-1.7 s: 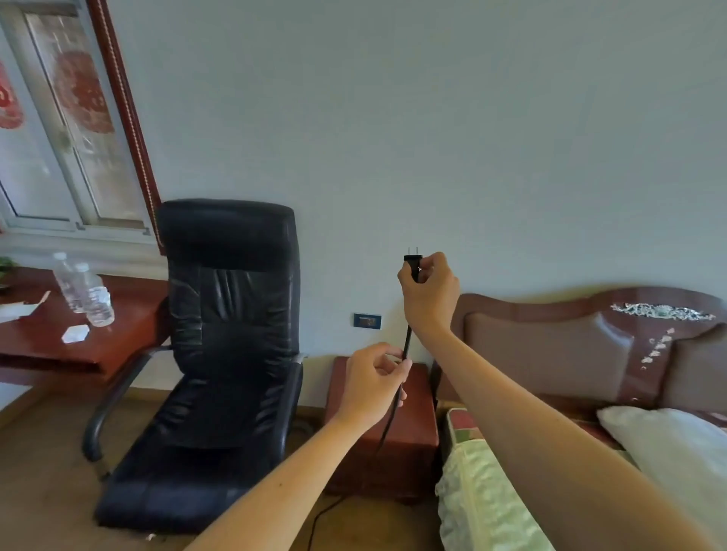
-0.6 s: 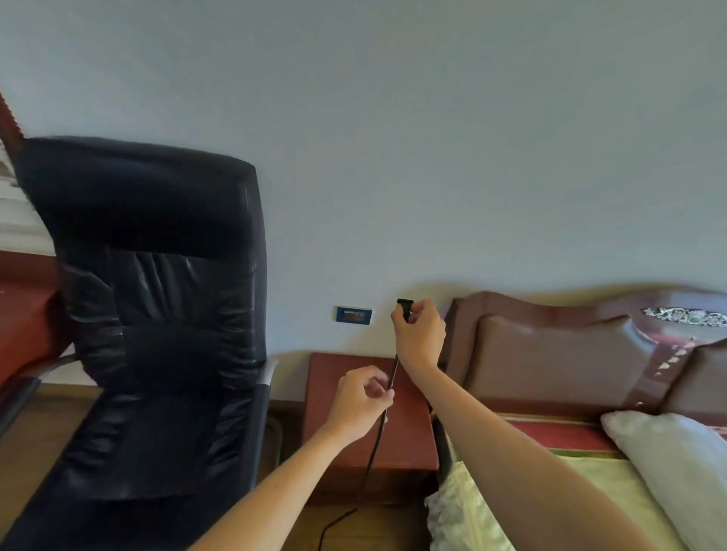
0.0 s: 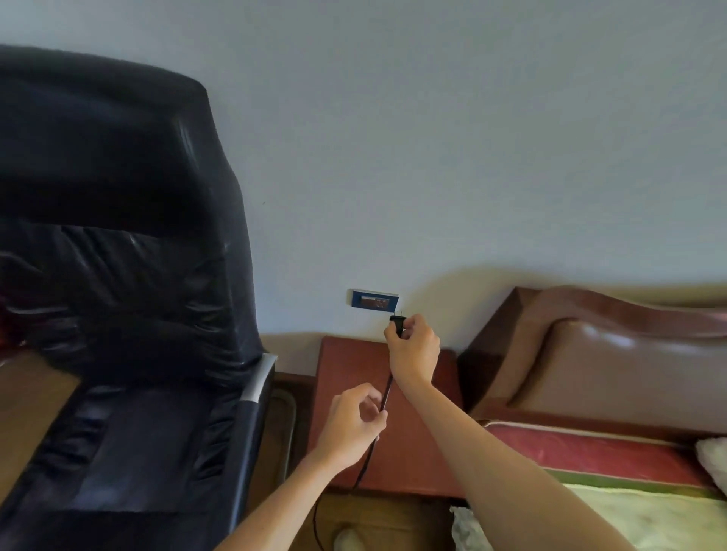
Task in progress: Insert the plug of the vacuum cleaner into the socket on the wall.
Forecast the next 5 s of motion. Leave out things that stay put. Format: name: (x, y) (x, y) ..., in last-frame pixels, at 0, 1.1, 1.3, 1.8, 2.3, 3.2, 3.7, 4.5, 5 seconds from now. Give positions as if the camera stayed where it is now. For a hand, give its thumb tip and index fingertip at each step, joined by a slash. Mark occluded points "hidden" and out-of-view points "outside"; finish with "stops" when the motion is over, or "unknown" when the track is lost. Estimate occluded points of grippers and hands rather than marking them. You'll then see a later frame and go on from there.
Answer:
black power plug with cord: (399, 325) (383, 310) (382, 310) (382, 312) (382, 311) (381, 308) stops
left hand: (387, 410)/(386, 406) (381, 364)/(381, 361) (382, 365)/(382, 362) (384, 368)/(383, 364) (382, 368)/(382, 364) (383, 364)/(383, 360) (386, 359)/(385, 355) (368, 348)/(359, 339) (329, 397)/(315, 368)
right hand: (391, 325)/(399, 332) (380, 310)/(385, 315) (379, 311)/(385, 315) (379, 312)/(384, 316) (378, 311)/(383, 315) (378, 308)/(385, 313) (379, 303)/(384, 307) (378, 322)/(384, 316) (374, 399)/(382, 367)

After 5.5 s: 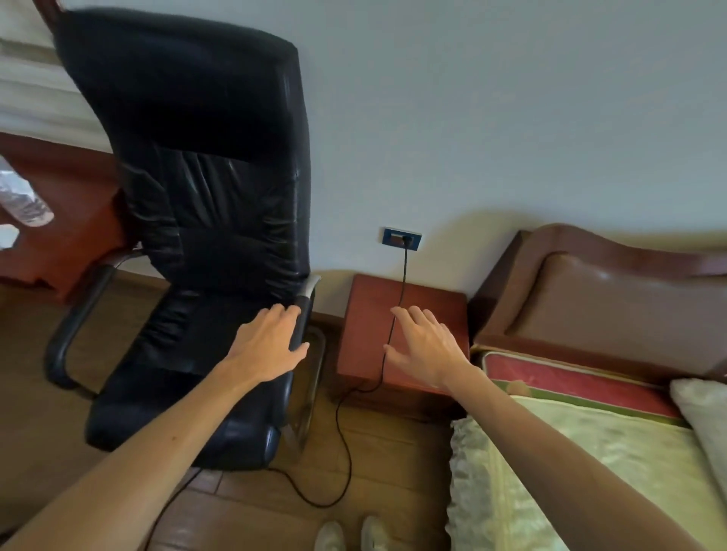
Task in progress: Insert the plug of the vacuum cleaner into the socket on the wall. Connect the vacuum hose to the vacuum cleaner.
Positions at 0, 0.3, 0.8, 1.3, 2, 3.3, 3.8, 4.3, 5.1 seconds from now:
left hand: (313, 337)/(301, 307) (255, 383)/(236, 346) outside outside unknown
right hand: (384, 342)/(393, 305) (355, 373)/(360, 325) (215, 524)/(203, 453) outside unknown

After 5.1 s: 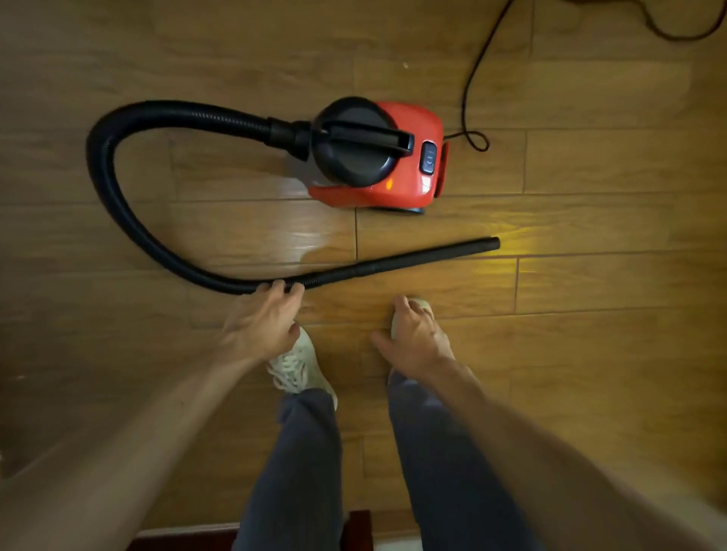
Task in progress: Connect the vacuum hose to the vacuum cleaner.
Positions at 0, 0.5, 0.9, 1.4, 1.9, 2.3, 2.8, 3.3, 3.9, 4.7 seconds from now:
black vacuum hose with wand: (324, 277) (334, 277) (333, 287) (363, 319) (293, 243) (120, 168) (71, 283) (155, 310) (225, 273) (293, 232)
left hand: (295, 321)/(294, 297) (309, 297)/(310, 270) (307, 301)/(311, 276) (315, 342)/(320, 306) (228, 310)/(218, 273) (98, 291)/(104, 273) (102, 318)/(75, 314) (153, 318)/(163, 314) (250, 266)/(271, 261) (344, 203)/(349, 210)
right hand: (370, 330)/(391, 304) (356, 264)/(369, 281) (360, 268)/(371, 282) (400, 283)/(425, 300) (218, 200)/(265, 169) outside outside (86, 347)/(57, 326) (190, 277)/(185, 262) (422, 148)/(433, 142)

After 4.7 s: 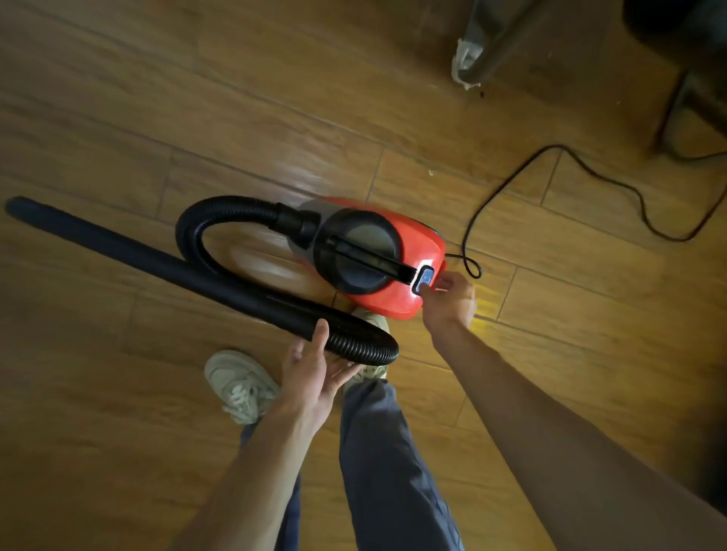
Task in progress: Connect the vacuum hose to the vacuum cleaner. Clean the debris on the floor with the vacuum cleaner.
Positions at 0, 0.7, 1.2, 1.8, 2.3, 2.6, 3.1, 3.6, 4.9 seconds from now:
black vacuum hose with wand: (267, 306) (273, 306) (247, 307) (158, 317) (78, 352) outside outside outside outside
left hand: (326, 322)/(330, 321) (326, 315)/(329, 317) (312, 319)/(316, 323) (257, 338)/(250, 342) (166, 371)/(168, 373) (61, 415)/(98, 396) outside outside outside
right hand: (421, 282)/(433, 276) (385, 287)/(418, 274) (431, 271)/(448, 251) (148, 333)/(153, 299) (64, 366)/(68, 327) outside outside outside outside

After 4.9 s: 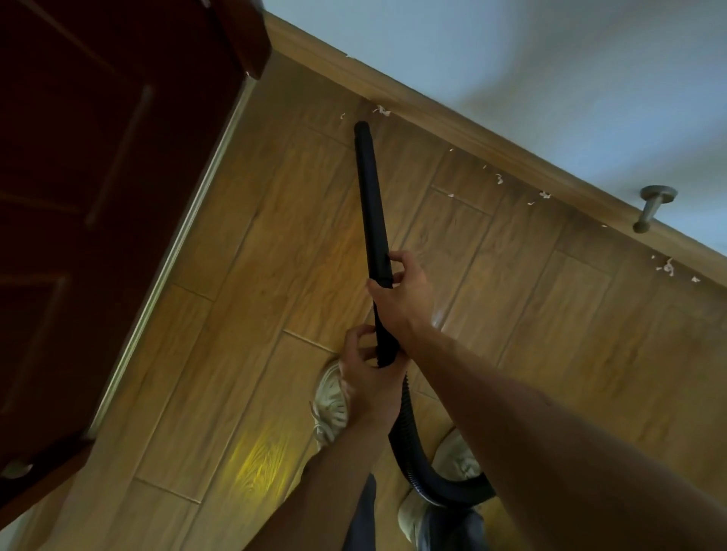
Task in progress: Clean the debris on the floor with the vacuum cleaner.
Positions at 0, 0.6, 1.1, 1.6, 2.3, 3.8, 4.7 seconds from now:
black vacuum hose with wand: (381, 273) (362, 271) (381, 263) (398, 306) (407, 302) (511, 332) (571, 333)
left hand: (414, 339)/(386, 329) (390, 335)/(367, 323) (397, 330)/(380, 315) (391, 393)/(382, 365) (400, 388)/(389, 362) (491, 412)/(482, 379) (541, 405)/(542, 377)
right hand: (372, 277)/(387, 254) (350, 273)/(365, 256) (371, 261)/(388, 254) (387, 305)/(404, 302) (396, 301)/(412, 300) (493, 332)/(511, 345) (551, 327)/(561, 339)

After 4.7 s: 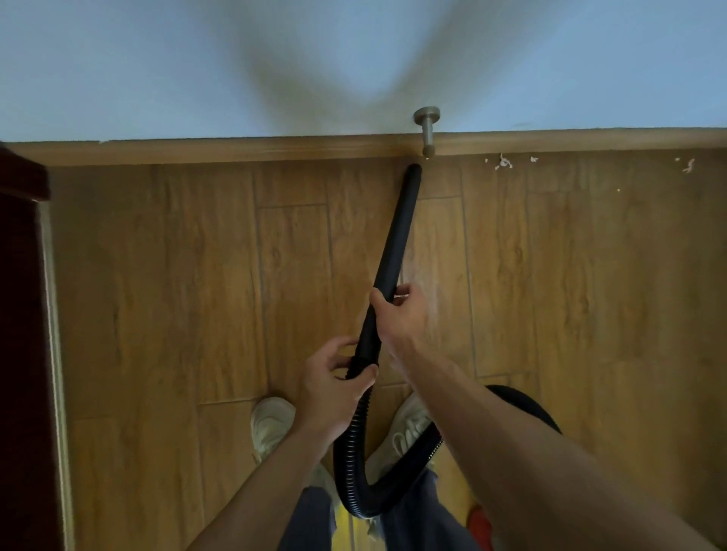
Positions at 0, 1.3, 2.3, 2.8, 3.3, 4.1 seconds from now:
black vacuum hose with wand: (385, 286) (494, 267) (602, 256) (624, 216) (680, 192) outside
left hand: (378, 368)/(368, 342) (487, 339)/(478, 310) (582, 311)/(582, 283) (606, 264)/(596, 241) (670, 231)/(664, 212) outside
right hand: (376, 288)/(391, 293) (476, 268)/(487, 272) (575, 256)/(582, 266) (599, 218)/(607, 227) (652, 195)/(656, 208) (726, 208)/(725, 223)

